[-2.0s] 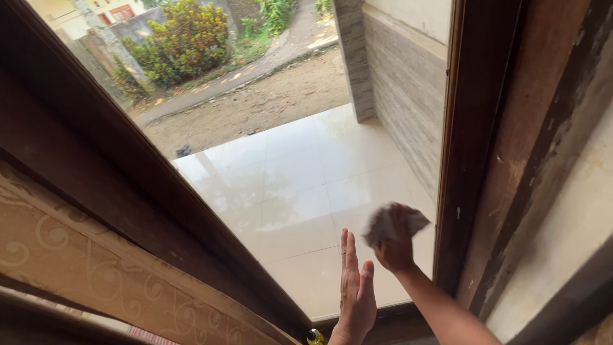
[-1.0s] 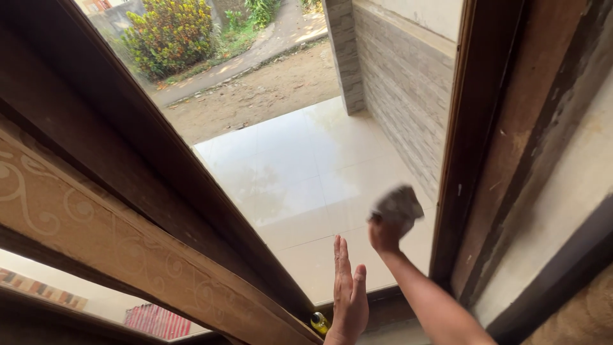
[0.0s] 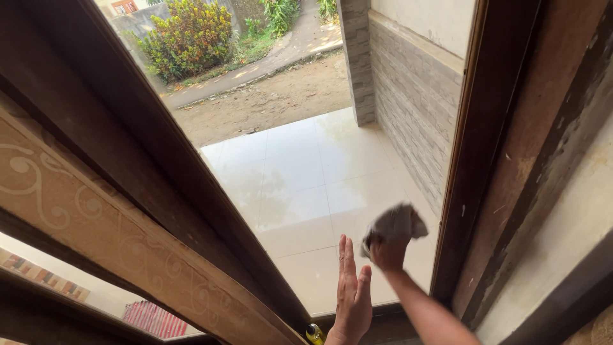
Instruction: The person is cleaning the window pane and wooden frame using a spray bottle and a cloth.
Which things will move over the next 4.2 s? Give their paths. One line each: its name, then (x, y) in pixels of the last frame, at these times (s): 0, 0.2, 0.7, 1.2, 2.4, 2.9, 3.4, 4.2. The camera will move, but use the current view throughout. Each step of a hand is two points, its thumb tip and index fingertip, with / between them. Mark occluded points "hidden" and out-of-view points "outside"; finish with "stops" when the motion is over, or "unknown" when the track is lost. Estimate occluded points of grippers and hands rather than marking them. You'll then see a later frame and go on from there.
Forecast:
grey cleaning cloth: (396, 227) (413, 194) (397, 248) (388, 191) (340, 233) (377, 207) (314, 237) (332, 210)
left hand: (365, 267)/(345, 240) (360, 263)/(341, 236) (351, 266)/(332, 241) (334, 262)/(315, 239) (307, 280)/(288, 258) (299, 287)/(281, 265) (291, 296)/(272, 274) (289, 301)/(271, 278)
right hand: (381, 231)/(410, 210) (386, 210)/(417, 191) (385, 257)/(385, 230) (366, 222)/(366, 197) (335, 243)/(324, 223) (363, 218)/(372, 187) (313, 248)/(300, 228) (314, 226)/(315, 197)

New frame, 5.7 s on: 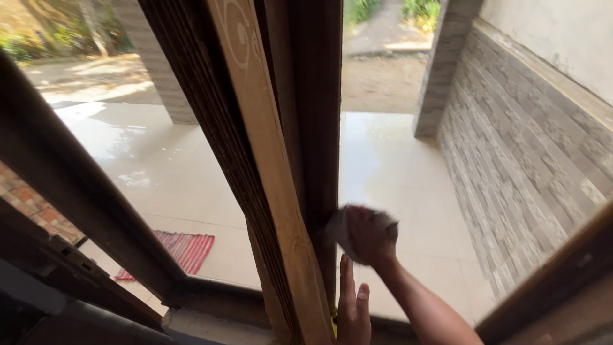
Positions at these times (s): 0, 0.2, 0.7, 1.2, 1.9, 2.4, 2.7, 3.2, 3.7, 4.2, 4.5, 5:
grey cleaning cloth: (362, 233) (375, 248) (464, 226) (384, 237) (419, 203) (357, 235) (374, 270) (391, 231) (403, 276) (415, 258) (410, 262) (447, 262)
left hand: (364, 282)/(346, 257) (376, 281)/(356, 256) (404, 296)/(379, 266) (376, 283)/(360, 256) (357, 275)/(345, 250) (360, 290)/(349, 264) (359, 295)/(349, 269) (366, 294)/(357, 268) (381, 294)/(373, 270) (383, 294)/(375, 270) (385, 294)/(377, 269) (397, 297)/(389, 270)
right hand: (353, 238)/(351, 214) (372, 251)/(357, 233) (446, 228)/(451, 210) (376, 240)/(378, 221) (397, 202)/(405, 183) (350, 235)/(347, 218) (363, 269)/(354, 255) (377, 226)/(390, 208) (391, 278)/(382, 263) (403, 252)/(419, 237) (396, 257)/(409, 242) (426, 246)/(450, 235)

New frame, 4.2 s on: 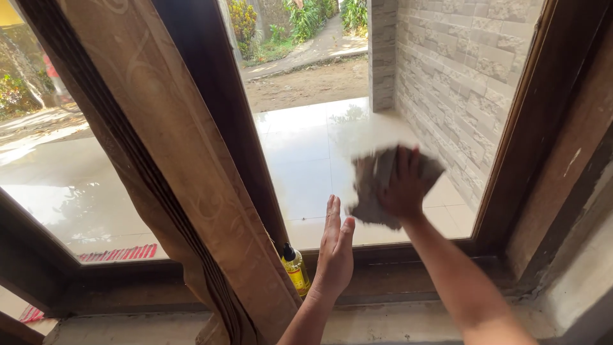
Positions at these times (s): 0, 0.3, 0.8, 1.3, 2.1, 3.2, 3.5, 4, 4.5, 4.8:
grey cleaning cloth: (393, 184) (389, 195) (434, 162) (440, 152) (432, 232) (326, 233) (343, 245) (351, 194) (360, 243) (444, 228)
left hand: (349, 217)/(335, 197) (353, 216)/(339, 195) (371, 214)/(355, 190) (383, 224)/(367, 200) (361, 255)/(348, 233) (338, 275)/(326, 254) (336, 270)/(324, 250) (332, 263)/(319, 244) (347, 266)/(334, 246) (364, 263)/(350, 244)
right hand: (375, 181)/(391, 152) (370, 196)/(381, 169) (401, 150)/(427, 118) (434, 146)/(471, 124) (381, 218)/(383, 198) (324, 237)/(295, 232) (325, 244)/(311, 238) (334, 200)/(332, 182) (352, 246)/(338, 234) (427, 230)/(427, 215)

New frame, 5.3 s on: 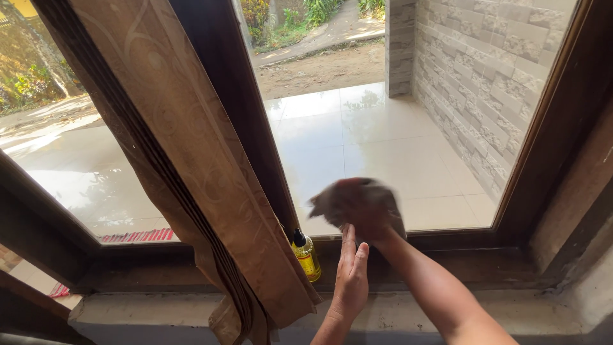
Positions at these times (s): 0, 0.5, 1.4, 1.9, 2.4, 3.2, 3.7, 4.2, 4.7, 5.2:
grey cleaning cloth: (359, 207) (433, 180) (385, 194) (474, 203) (349, 169) (416, 151) (425, 211) (338, 222) (314, 176) (343, 208)
left hand: (362, 242)/(349, 224) (365, 242)/(353, 223) (368, 242)/(355, 221) (375, 241)/(362, 220) (370, 235)/(356, 213) (355, 228)/(341, 208) (355, 243)/(343, 222) (339, 248)/(326, 229) (329, 244)/(320, 226) (328, 244)/(317, 225)
right hand: (348, 210)/(348, 190) (409, 179)/(419, 153) (367, 196)/(366, 178) (461, 181)/(496, 170) (341, 173)/(327, 150) (396, 143)/(416, 116) (410, 219)/(401, 203) (321, 225)/(306, 209) (304, 181)/(282, 165) (314, 209)/(311, 204)

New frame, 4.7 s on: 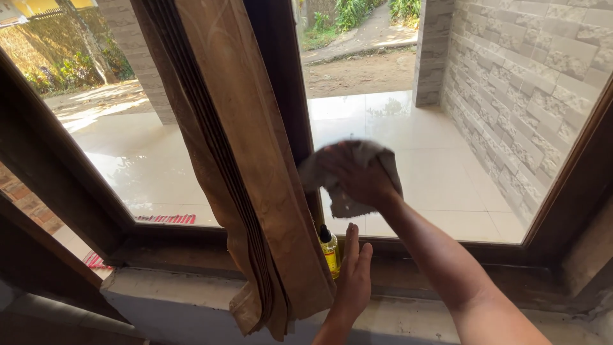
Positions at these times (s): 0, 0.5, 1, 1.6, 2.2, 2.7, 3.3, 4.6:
grey cleaning cloth: (352, 175) (379, 211) (386, 188) (463, 131) (436, 233) (509, 150) (499, 223) (438, 221)
left hand: (365, 244)/(354, 226) (364, 244)/(352, 225) (367, 245)/(355, 226) (384, 247)/(371, 227) (393, 248)/(381, 228) (397, 251)/(383, 229) (397, 251)/(384, 231) (382, 245)/(368, 224)
right hand: (341, 180)/(323, 161) (350, 209)/(345, 203) (377, 192)/(363, 174) (440, 138)/(438, 123) (429, 232)/(418, 216) (480, 151)/(495, 125) (481, 215)/(526, 199) (414, 225)/(426, 198)

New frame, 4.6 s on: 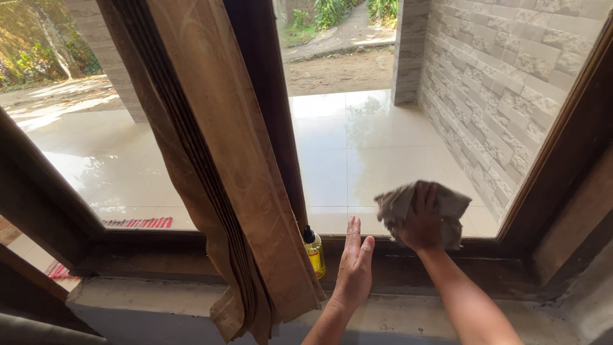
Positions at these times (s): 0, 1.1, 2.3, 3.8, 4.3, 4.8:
grey cleaning cloth: (422, 213) (430, 215) (475, 176) (350, 176) (355, 198) (350, 197)
left hand: (369, 239)/(355, 219) (368, 237)/(355, 219) (364, 229)/(350, 208) (340, 239)/(325, 218) (339, 249)/(317, 225) (332, 248)/(301, 229)
right hand: (399, 218)/(411, 191) (415, 222)/(414, 198) (437, 180)/(452, 153) (331, 183)/(324, 165) (348, 205)/(328, 194) (338, 208)/(323, 189)

